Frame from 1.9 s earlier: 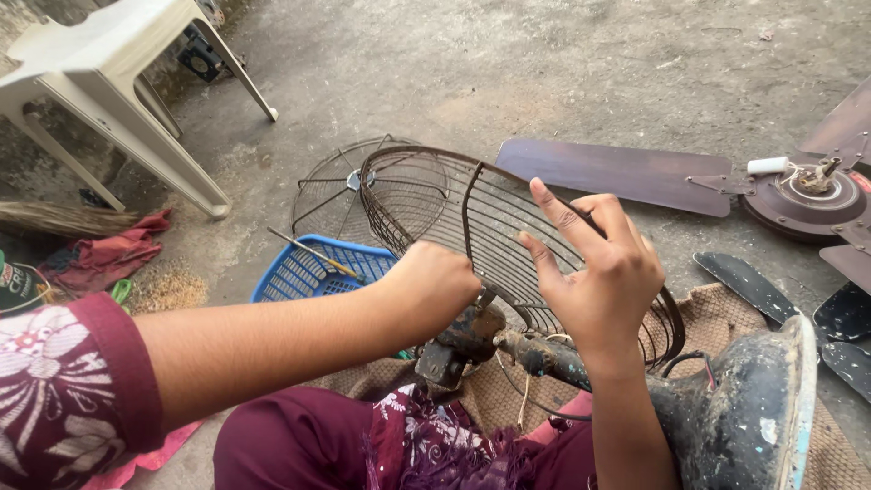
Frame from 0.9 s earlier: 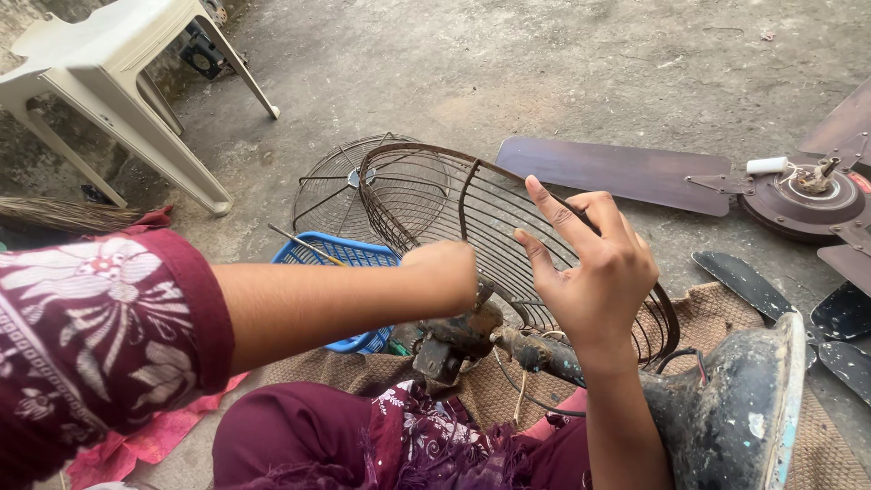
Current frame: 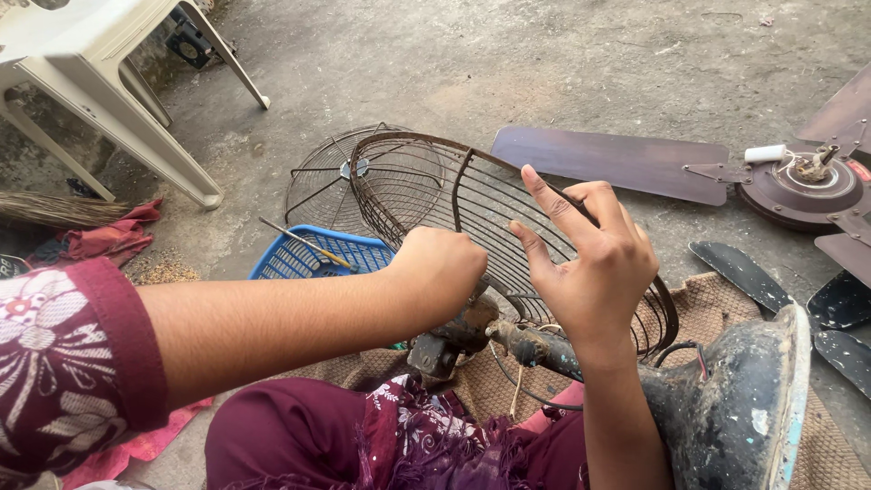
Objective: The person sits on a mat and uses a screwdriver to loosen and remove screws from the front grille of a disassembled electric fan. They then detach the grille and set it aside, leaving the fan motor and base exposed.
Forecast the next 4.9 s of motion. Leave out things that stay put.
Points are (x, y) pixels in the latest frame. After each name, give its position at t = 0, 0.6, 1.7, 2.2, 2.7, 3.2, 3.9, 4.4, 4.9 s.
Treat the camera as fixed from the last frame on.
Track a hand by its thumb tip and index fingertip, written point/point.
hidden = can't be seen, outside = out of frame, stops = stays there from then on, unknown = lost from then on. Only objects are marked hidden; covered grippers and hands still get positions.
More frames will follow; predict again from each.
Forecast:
black-handled screwdriver: hidden hidden (443, 296) (437, 308) (449, 305) (450, 300) (396, 295) (433, 287) (447, 289)
large rusty wire fan grille: (509, 240) (509, 237) (499, 241) (487, 233) (498, 243) stops
table fan motor and base: (574, 359) (574, 359) (574, 359) (574, 359) (574, 359) (584, 378) (596, 377) (607, 382) (603, 393)
left hand: (452, 290)/(452, 285) (446, 305)/(436, 288) (425, 316)/(432, 289) (442, 311)/(428, 306) (457, 307)/(442, 298) (462, 306)/(446, 294) (425, 295)/(410, 287) (462, 288)/(446, 280) (478, 300)/(459, 289)
right hand: (510, 226)/(527, 170) (512, 224)/(533, 168) (504, 218)/(525, 177) (499, 222)/(526, 185) (497, 251)/(491, 225) (518, 346)/(488, 294) (543, 344)/(499, 300) (544, 342)/(501, 296) (535, 344)/(503, 303)

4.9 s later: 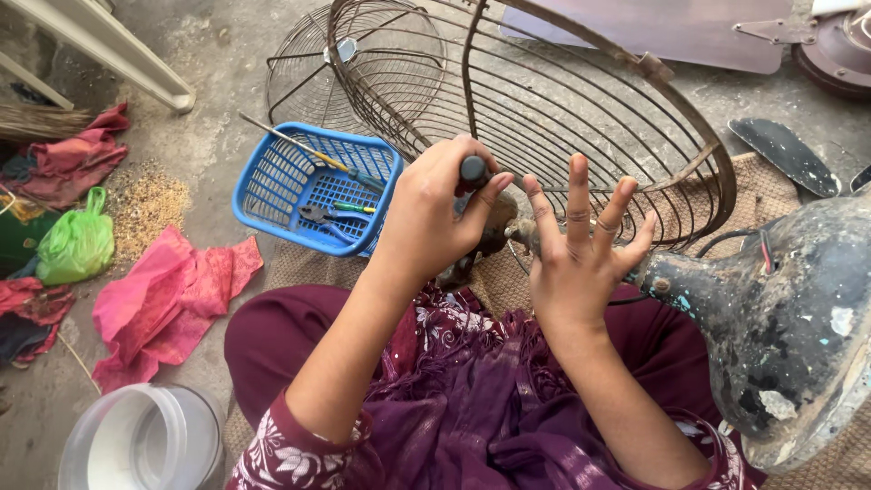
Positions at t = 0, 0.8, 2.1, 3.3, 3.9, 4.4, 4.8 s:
black-handled screwdriver: (472, 171) hidden hidden hidden hidden hidden outside
table fan motor and base: (653, 276) (661, 275) (668, 269) (671, 279) (668, 275) (671, 273) (664, 276)
left hand: (510, 181)/(486, 171) (497, 185)/(491, 178) (466, 192)/(460, 186) (470, 207)/(459, 195) (451, 207)/(450, 204) (459, 150)/(450, 148) outside
right hand: (565, 231)/(530, 189) (568, 235)/(536, 186) (569, 233)/(531, 180) (577, 237)/(529, 183) (578, 235)/(530, 181) (583, 233)/(534, 180) (557, 243)/(531, 187)

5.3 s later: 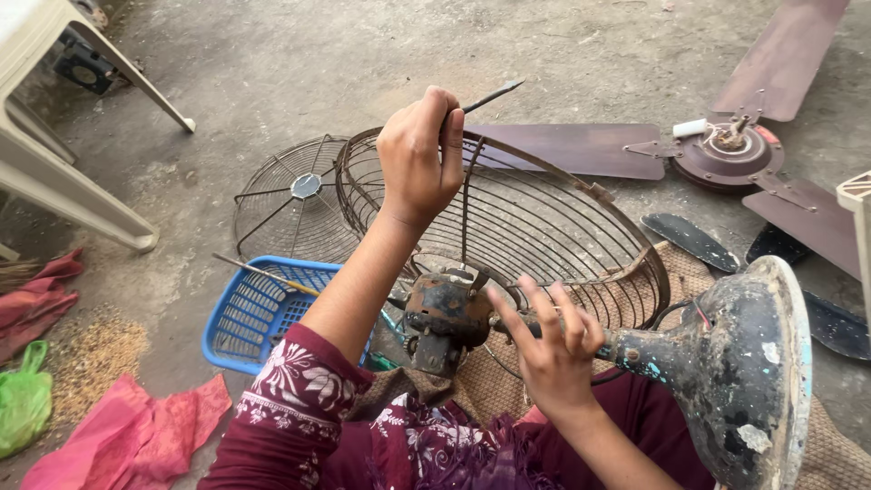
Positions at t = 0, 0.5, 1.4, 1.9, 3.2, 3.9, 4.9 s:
black-handled screwdriver: (474, 105) (482, 113) (466, 292) hidden hidden hidden (484, 263)
large rusty wire fan grille: (501, 227) (504, 224) (527, 223) stops
left hand: (457, 106)/(451, 116) (461, 115)/(456, 123) (446, 308)/(450, 290) (464, 301)/(470, 292) (485, 303)/(483, 294) (485, 295)/(492, 244) (488, 258)/(444, 258)
right hand: (532, 317)/(493, 293) (541, 321)/(514, 256) (548, 318)/(519, 261) (541, 321)/(524, 259) (548, 317)/(525, 259) (545, 318)/(529, 256) (554, 320)/(525, 257)

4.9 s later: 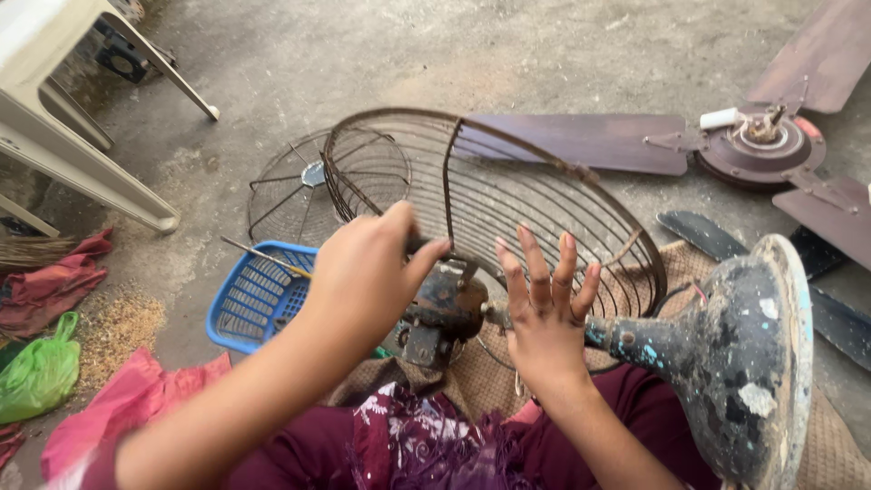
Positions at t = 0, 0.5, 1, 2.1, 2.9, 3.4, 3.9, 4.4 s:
black-handled screwdriver: (433, 249) (428, 341) (478, 370) stops
left hand: (448, 245)/(405, 244) (462, 358)/(440, 361) (450, 294)/(461, 286) (450, 289)/(462, 278) (453, 286)/(450, 278) (461, 294)/(458, 284) (466, 293)/(460, 288) (451, 317)/(418, 285)
right hand: (534, 314)/(502, 246) (525, 315)/(497, 250) (526, 313)/(499, 244) (526, 313)/(501, 246) (525, 316)/(497, 244) (527, 318)/(495, 248) (528, 317)/(494, 245) (502, 326)/(484, 253)

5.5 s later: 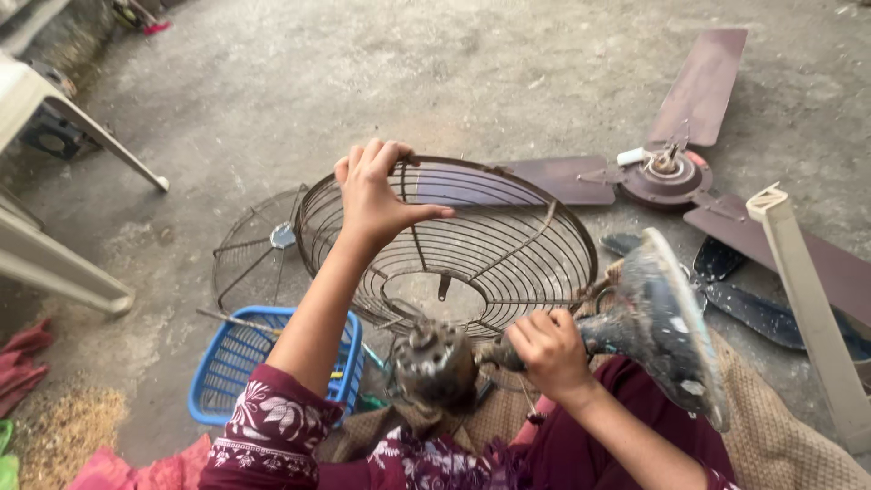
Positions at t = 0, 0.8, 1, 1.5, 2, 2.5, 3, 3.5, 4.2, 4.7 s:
large rusty wire fan grille: (446, 248) (316, 170) (282, 190) (283, 222) (283, 233) stops
table fan motor and base: (578, 338) (521, 256) (508, 230) (486, 217) (487, 232) (491, 225) (483, 232) stops
left hand: (454, 213)/(409, 158) (371, 180)/(345, 150) (343, 198)/(325, 177) (334, 242)/(330, 231) (425, 274)/(402, 235) (428, 281)/(401, 234) (482, 375)/(477, 355) (486, 378)/(490, 377) (518, 297)/(516, 297) (522, 236)/(480, 210)
right hand: (524, 338)/(515, 334) (466, 273)/(481, 269) (461, 266)/(471, 238) (443, 247)/(456, 222) (451, 257)/(463, 230) (465, 247)/(468, 224) (493, 327)/(495, 310) (639, 246)/(641, 261) (559, 261)/(558, 265) (490, 272)/(483, 248)

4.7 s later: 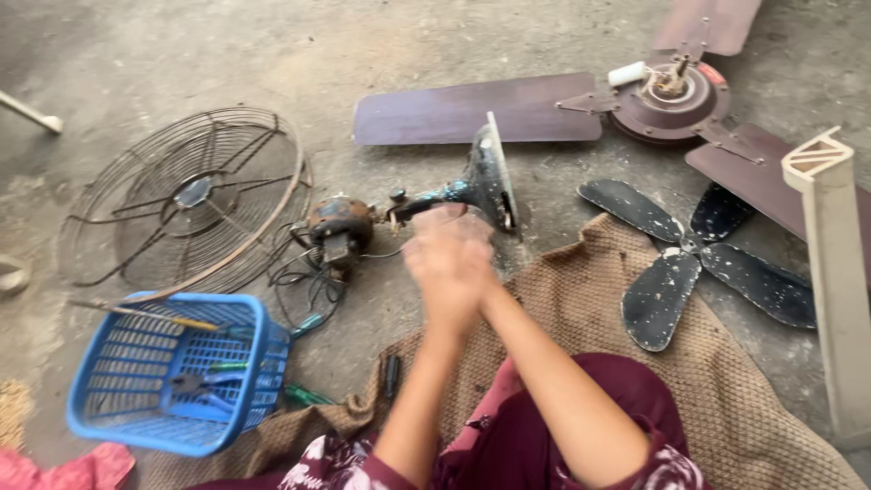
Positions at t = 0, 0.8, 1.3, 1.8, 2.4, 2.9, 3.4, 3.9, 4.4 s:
table fan motor and base: (429, 199) (429, 199) (429, 199) (429, 199) (429, 199) (433, 191) (436, 195) (407, 208) (317, 232)
left hand: (454, 228)/(393, 192) (426, 318)/(416, 284) (474, 395)/(454, 353) (313, 309)/(305, 293) (361, 279)/(315, 248) (344, 279)/(291, 263) (332, 271)/(283, 267) (317, 276)/(216, 261) (268, 287)/(158, 205)
right hand: (428, 260)/(419, 229) (413, 304)/(409, 279) (388, 304)/(387, 291) (432, 312)/(427, 288) (378, 258)/(360, 215) (384, 216)/(370, 197) (394, 220)/(386, 213) (368, 224)/(360, 215) (370, 188)/(351, 185)

